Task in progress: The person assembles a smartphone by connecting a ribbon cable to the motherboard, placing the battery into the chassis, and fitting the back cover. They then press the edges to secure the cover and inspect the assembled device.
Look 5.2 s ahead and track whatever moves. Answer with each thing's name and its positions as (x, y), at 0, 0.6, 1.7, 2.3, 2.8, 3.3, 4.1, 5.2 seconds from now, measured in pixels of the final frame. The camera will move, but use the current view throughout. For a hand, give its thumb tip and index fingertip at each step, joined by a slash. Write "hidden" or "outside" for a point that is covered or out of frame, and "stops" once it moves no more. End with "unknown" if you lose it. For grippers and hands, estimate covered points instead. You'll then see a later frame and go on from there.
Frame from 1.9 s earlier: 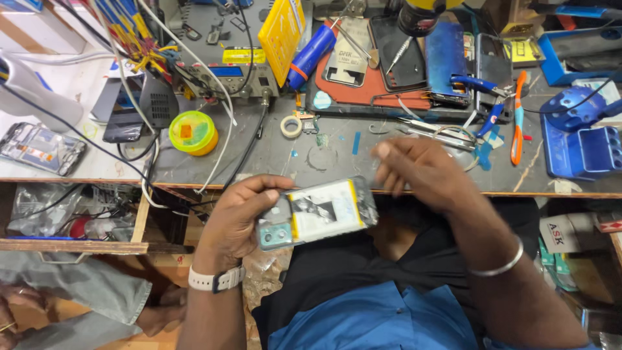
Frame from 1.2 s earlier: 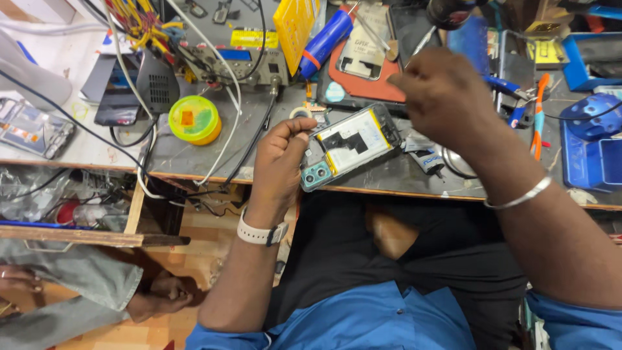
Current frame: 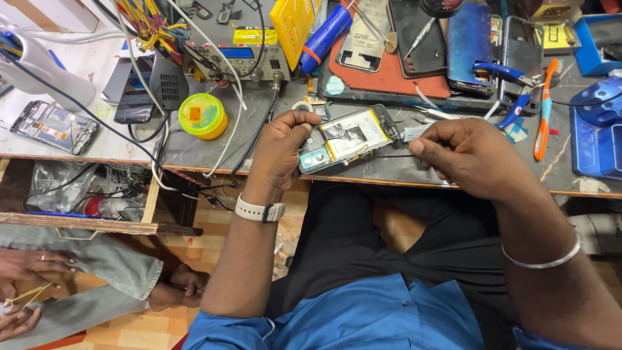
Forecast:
opened smartphone with exposed battery: (348, 140) (350, 141) (360, 149) (357, 148) (358, 148) (359, 147) (352, 145) (340, 146)
thin black strip: (397, 156) (383, 141) hidden hidden hidden hidden hidden hidden
left hand: (311, 125)/(318, 120) (315, 126)/(324, 123) (332, 175)/(325, 157) (323, 183)/(319, 153) (321, 185)/(325, 145) (324, 183)/(327, 146) (332, 167)/(325, 141) (324, 160)/(323, 136)
right hand: (415, 145)/(422, 162) (406, 129)/(411, 141) (420, 136)/(429, 138) (347, 185)/(351, 160) (350, 176)/(348, 165) (350, 177)/(348, 163) (361, 161)/(352, 146) (345, 163)/(330, 139)

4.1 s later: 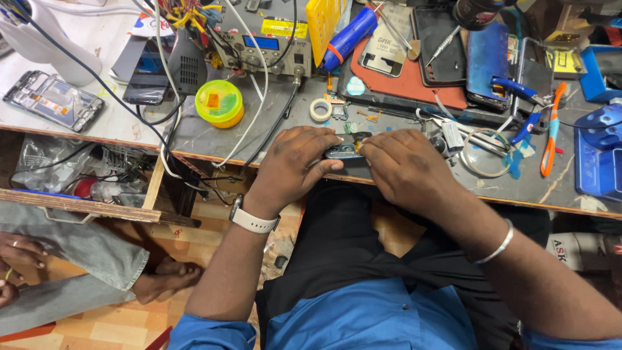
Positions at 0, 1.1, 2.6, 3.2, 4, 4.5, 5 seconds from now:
left hand: (342, 168)/(336, 141) (333, 160)/(334, 136) (342, 161)/(336, 137) (334, 170)/(332, 151) (330, 173)/(331, 155) (320, 175)/(323, 154) (314, 175)/(338, 154)
right hand: (371, 163)/(364, 149) (356, 165)/(344, 140) (352, 158)/(353, 141) (370, 174)/(366, 157) (365, 175)/(364, 156) stops

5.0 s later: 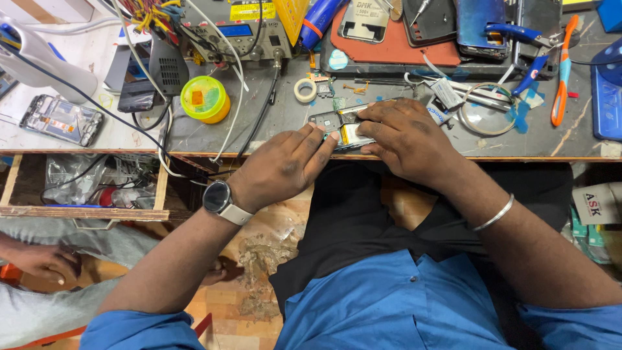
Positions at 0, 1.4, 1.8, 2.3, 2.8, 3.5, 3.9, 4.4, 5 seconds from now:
thin black strip: hidden (333, 145) (334, 145) (335, 144) (345, 141) (342, 141) (342, 141) (346, 140) (347, 139)
left hand: (313, 158)/(333, 133) (317, 148)/(321, 124) (318, 148)/(321, 125) (317, 148)/(320, 124) (318, 145)/(321, 122) (320, 146)/(321, 123) (320, 147)/(322, 121) stops
right hand: (366, 153)/(361, 132) (390, 83)/(396, 80) (385, 89)/(391, 84) (408, 89)/(408, 81) (389, 145)/(387, 133) (379, 156)/(373, 139) (369, 156)/(358, 145) (374, 152)/(359, 143) (378, 149)/(367, 144)

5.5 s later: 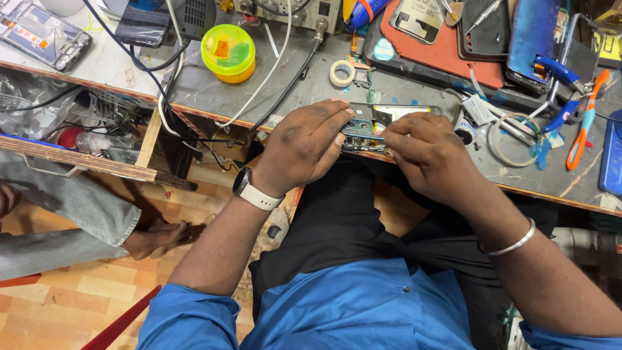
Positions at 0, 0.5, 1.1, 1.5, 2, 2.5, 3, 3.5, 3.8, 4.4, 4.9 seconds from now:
thin black strip: (365, 137) (365, 136) (364, 136) (365, 137) (365, 136) (365, 137) (366, 135) (366, 135) (366, 135) (393, 149) (393, 149)
left hand: (339, 137)/(350, 111) (340, 136)/(349, 111) (340, 137)/(350, 112) (340, 137)/(351, 113) (341, 136)/(350, 111) (340, 136)/(351, 111) (342, 137)/(351, 111) (340, 136)/(350, 112) (340, 137)/(350, 112) (333, 144)/(344, 119) (347, 169)/(353, 125)
right hand: (391, 152)/(382, 140) (391, 154)/(386, 141) (385, 150)/(383, 141) (386, 150)/(384, 141) (385, 150)/(386, 143) (388, 152)/(386, 149) (389, 158)/(374, 146) (388, 158)/(374, 147) (390, 157)/(373, 146) (411, 174)/(415, 144) (407, 164)/(405, 139)

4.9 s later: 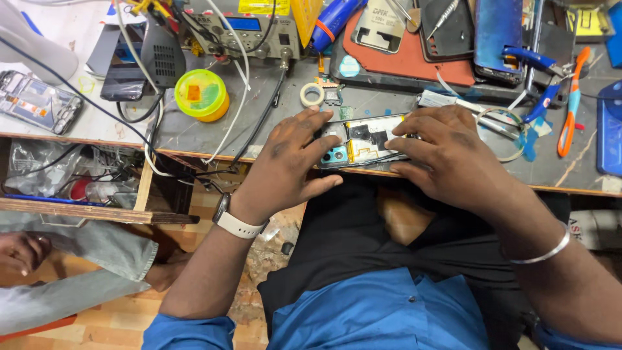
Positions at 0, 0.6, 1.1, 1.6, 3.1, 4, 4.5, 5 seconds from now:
opened smartphone with exposed battery: (367, 141) (365, 142) (366, 141) (366, 142) (355, 137) (360, 133) (365, 135) (378, 130)
left hand: (337, 184)/(335, 140) (339, 178)/(332, 144) (336, 177)/(334, 159) (334, 179)/(339, 160) (336, 153)/(339, 136) (348, 144)/(347, 137) (360, 143)/(356, 134) (356, 139)/(349, 131)
right hand: (397, 171)/(391, 146) (390, 169)/(381, 162) (391, 170)/(379, 160) (385, 170)/(376, 163) (379, 147)/(375, 134) (372, 143)/(371, 130) (368, 143)/(370, 131) (414, 128)/(416, 116)

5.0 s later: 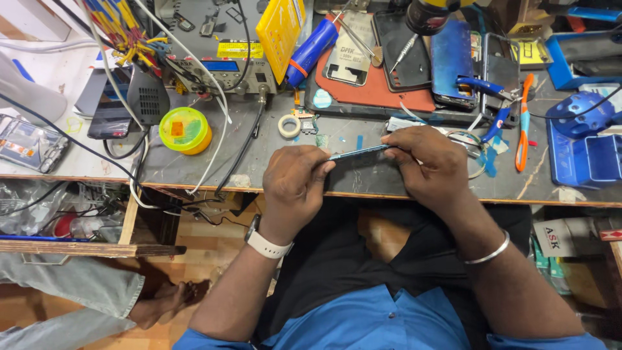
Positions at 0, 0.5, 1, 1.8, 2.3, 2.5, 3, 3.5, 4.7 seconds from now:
opened smartphone with exposed battery: (354, 154) (352, 157) (343, 151) (352, 156) (356, 151) (357, 152) (377, 151) (372, 152) (358, 157)
left hand: (333, 163)/(326, 156) (340, 166)/(342, 154) (338, 156)/(341, 145) (339, 162)/(338, 153) (353, 152)/(355, 138) (342, 158)/(346, 145) (360, 173)/(355, 141) (354, 155)/(352, 139) (345, 160)/(348, 143)
right hand: (388, 150)/(388, 139) (379, 167)/(381, 137) (363, 157)/(369, 132) (372, 159)/(373, 145) (371, 144)/(370, 137) (380, 159)/(396, 128) (389, 154)/(399, 142) (366, 170)/(383, 136) (359, 161)/(368, 149)

